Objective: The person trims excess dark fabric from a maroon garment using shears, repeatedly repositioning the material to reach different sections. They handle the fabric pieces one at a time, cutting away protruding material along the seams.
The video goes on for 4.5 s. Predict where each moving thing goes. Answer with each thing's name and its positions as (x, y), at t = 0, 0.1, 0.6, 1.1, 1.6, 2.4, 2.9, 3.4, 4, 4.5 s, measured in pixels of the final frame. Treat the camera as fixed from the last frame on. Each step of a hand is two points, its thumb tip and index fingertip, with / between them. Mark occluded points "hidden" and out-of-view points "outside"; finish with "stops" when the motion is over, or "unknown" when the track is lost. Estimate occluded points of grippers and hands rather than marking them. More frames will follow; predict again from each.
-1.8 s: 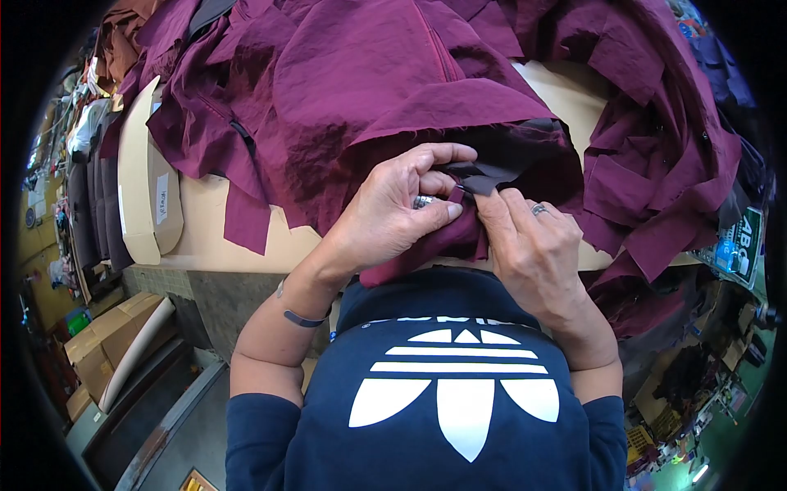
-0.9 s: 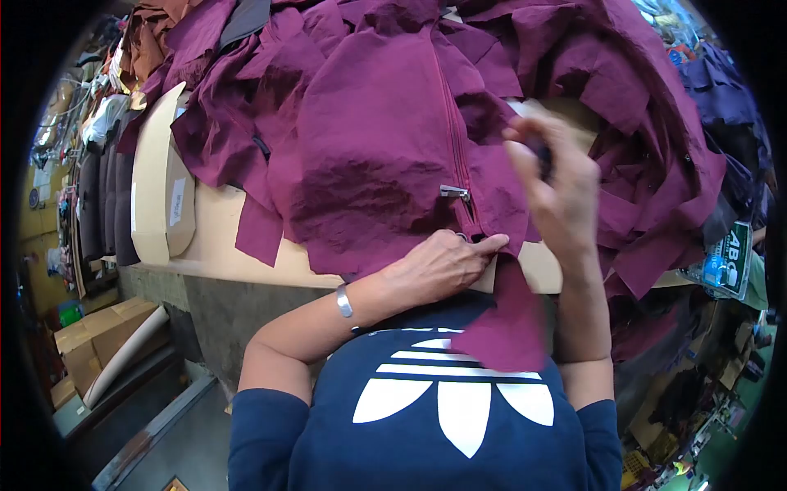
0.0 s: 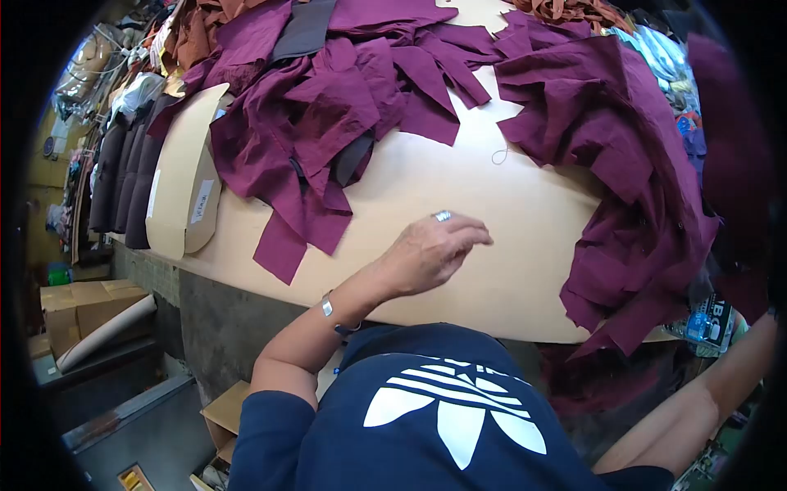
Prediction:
black thread shears: (620, 197) (623, 196) (643, 186) (522, 264) (527, 259) (529, 278) (501, 339) (500, 348) (531, 302) (573, 291)
maroon zippered garment: (603, 179) (614, 179) (684, 178) (678, 216) stops
maroon zippered garment with dark lining: (387, 17) (387, 17) (387, 17) (401, 25) (406, 55) (480, 197) (441, 170) (426, 208) (420, 226) (413, 248)

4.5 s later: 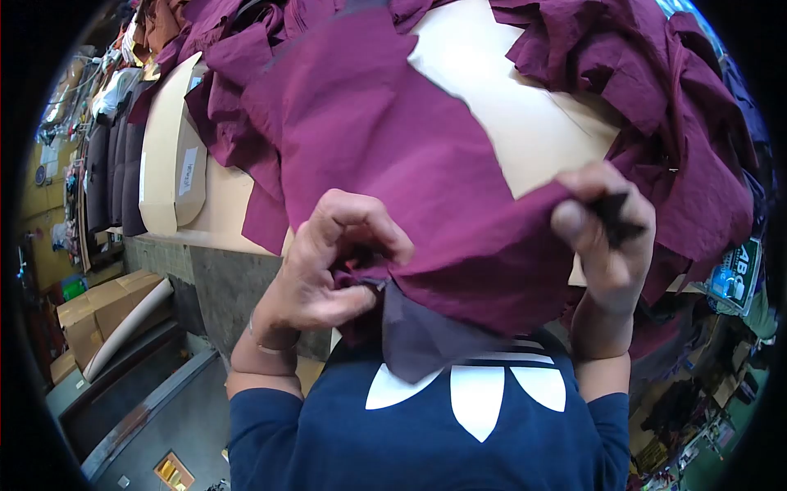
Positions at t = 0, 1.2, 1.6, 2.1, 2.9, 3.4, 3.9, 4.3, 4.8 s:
black thread shears: (611, 216) (528, 176) (468, 326) (480, 236) (465, 235) (460, 235) (459, 237) (462, 234) (498, 205)
maroon zippered garment with dark lining: (400, 172) (422, 160) (421, 158) (415, 161) (412, 165) (411, 163) (410, 164) (411, 164) (411, 156)
left hand: (366, 285)/(392, 240) (461, 228)/(453, 239) (449, 229)/(462, 224) (441, 247)/(459, 207) (449, 251)/(468, 207) (449, 251)/(470, 209) (451, 251)/(472, 211) (452, 250)/(468, 197) (457, 253)/(440, 208)
right hand: (540, 207)/(541, 184) (502, 172)/(497, 141) (460, 320)/(439, 301) (483, 252)/(482, 207) (485, 248)/(483, 223) (482, 247)/(482, 222) (483, 247)/(482, 223) (483, 250)/(482, 225) (473, 216)/(470, 199)

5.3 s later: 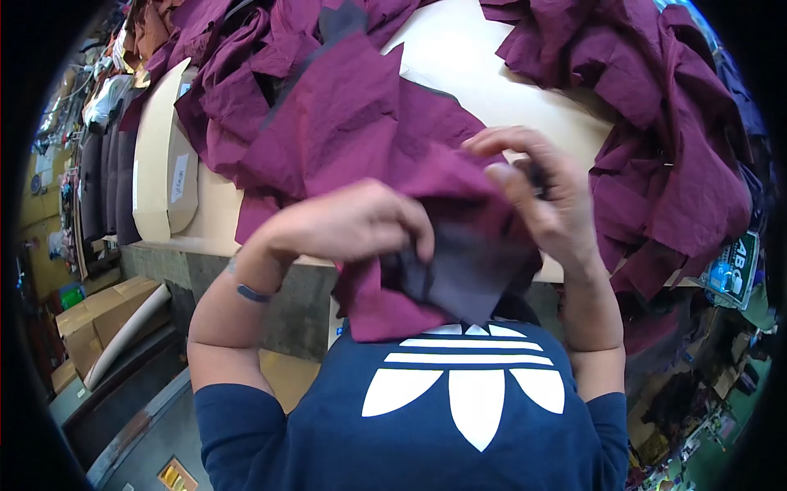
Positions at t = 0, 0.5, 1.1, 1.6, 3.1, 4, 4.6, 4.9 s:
black thread shears: (534, 176) (677, 177) (563, 192) (557, 207) (530, 229) (524, 227) (555, 242) (558, 227)
maroon zippered garment with dark lining: (400, 166) (449, 187) (447, 125) (447, 131) (459, 134) (457, 137) (454, 134) (439, 125)
left hand: (391, 239)/(417, 243) (445, 141)/(458, 125) (503, 196)/(514, 150) (502, 226)/(516, 188) (515, 229)/(534, 192) (519, 231)/(536, 194) (519, 230)/(531, 184) (522, 231)/(545, 201)
right hand: (494, 171)/(490, 151) (667, 146)/(652, 120) (526, 183)/(530, 176) (523, 210)/(536, 178) (557, 254)/(550, 209) (545, 248)/(542, 210) (530, 243)/(555, 199) (527, 224)/(545, 184)

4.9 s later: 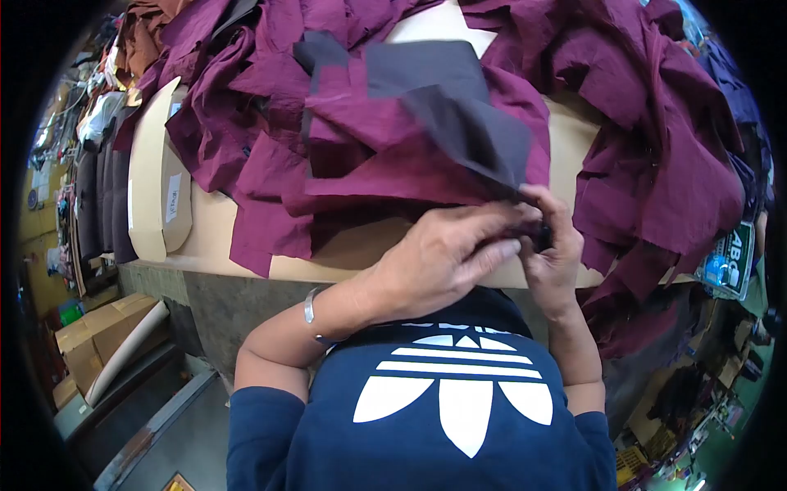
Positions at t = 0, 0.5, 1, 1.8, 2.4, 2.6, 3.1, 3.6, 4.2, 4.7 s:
black thread shears: (542, 236) (646, 230) (611, 222) (509, 204) (432, 193) (472, 188) (552, 199) (566, 166) (532, 199) (534, 184)
maroon zippered garment with dark lining: (418, 141) (506, 148) (507, 155) (420, 95) (412, 110) (407, 126) (457, 150) (436, 163) (433, 151) (433, 151)
left hand: (503, 244)/(526, 212) (431, 219)/(439, 165) (422, 220)/(418, 182) (306, 84)/(320, 81) (338, 130)/(368, 125) (285, 117)/(309, 107) (410, 194)/(442, 144) (406, 237)/(423, 209) (431, 229)/(446, 203) (435, 210)/(447, 209)
right hand: (511, 235)/(527, 193) (625, 216)/(632, 197) (639, 186)/(660, 165) (464, 203)/(472, 159) (399, 201)/(411, 190) (434, 187)/(447, 179) (509, 231)/(498, 195) (551, 154)/(540, 127) (497, 202)/(485, 175) (493, 181)/(486, 148)

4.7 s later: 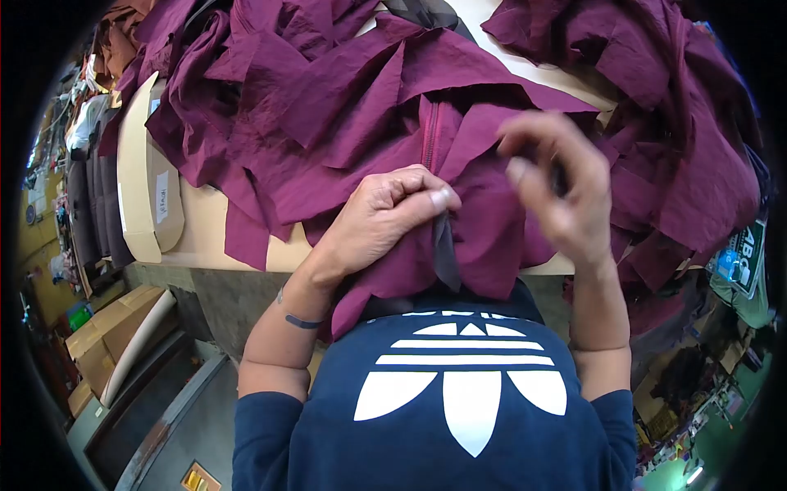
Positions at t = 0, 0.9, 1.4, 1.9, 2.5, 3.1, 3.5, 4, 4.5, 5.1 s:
black thread shears: (557, 178) (490, 212) (470, 205) (462, 208) (459, 210) (507, 190) (494, 169) (567, 164) (679, 156) (560, 205)
maroon zippered garment with dark lining: (437, 135) (434, 141) (435, 142) (433, 142) (433, 144) (434, 139) (437, 132) (437, 142) (413, 79) (414, 112)
left hand: (440, 204)/(453, 202) (440, 216)/(457, 176) (447, 220)/(463, 173) (452, 225)/(468, 179) (452, 225)/(470, 183) (455, 224)/(435, 174) (456, 233)/(438, 194) (379, 209)/(400, 210) (288, 98)/(296, 69) (450, 148)/(471, 135)
right hand: (508, 172)/(501, 134) (485, 228)/(480, 178) (494, 221)/(483, 184) (487, 220)/(480, 189) (489, 223)/(477, 191) (491, 195)/(475, 155) (466, 177)/(493, 172) (514, 141)/(509, 124) (666, 122)/(654, 100) (513, 225)/(518, 198)

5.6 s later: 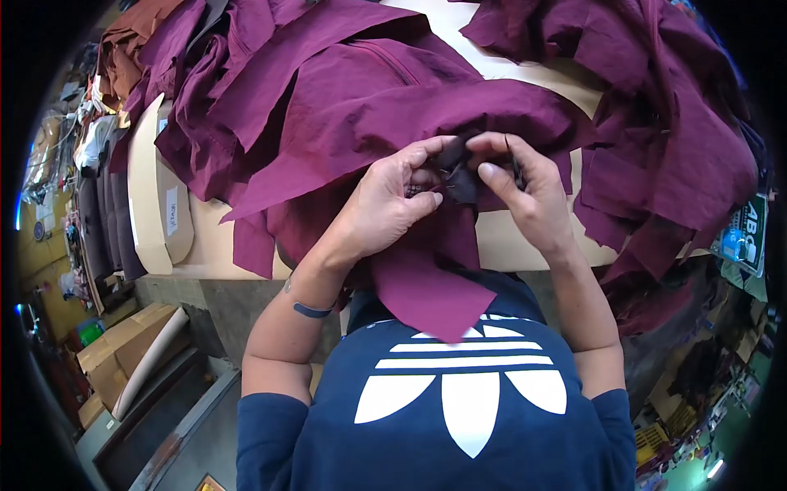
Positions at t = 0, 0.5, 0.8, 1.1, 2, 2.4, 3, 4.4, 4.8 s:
black thread shears: (516, 172) (498, 179) (502, 202) (527, 176) (523, 214) (478, 200) (470, 198) (553, 215) (546, 185)
maroon zippered garment with dark lining: (400, 123) (408, 124) (406, 126) (410, 125) (412, 128) (413, 130) (409, 134) (393, 128) (385, 136)
left hand: (436, 198)/(454, 143) (439, 206)/(458, 154) (440, 202)/(460, 160) (445, 204)/(465, 159) (449, 211)/(467, 162) (452, 213)/(471, 164) (455, 218)/(477, 168) (420, 186)/(434, 147) (498, 256)/(499, 249)
right hand: (474, 181)/(470, 155) (472, 185)/(476, 159) (473, 203)/(479, 171) (501, 192)/(509, 153) (496, 210)/(497, 162) (498, 220)/(488, 182) (496, 224)/(486, 182) (516, 215)/(537, 201) (495, 174)/(509, 127)

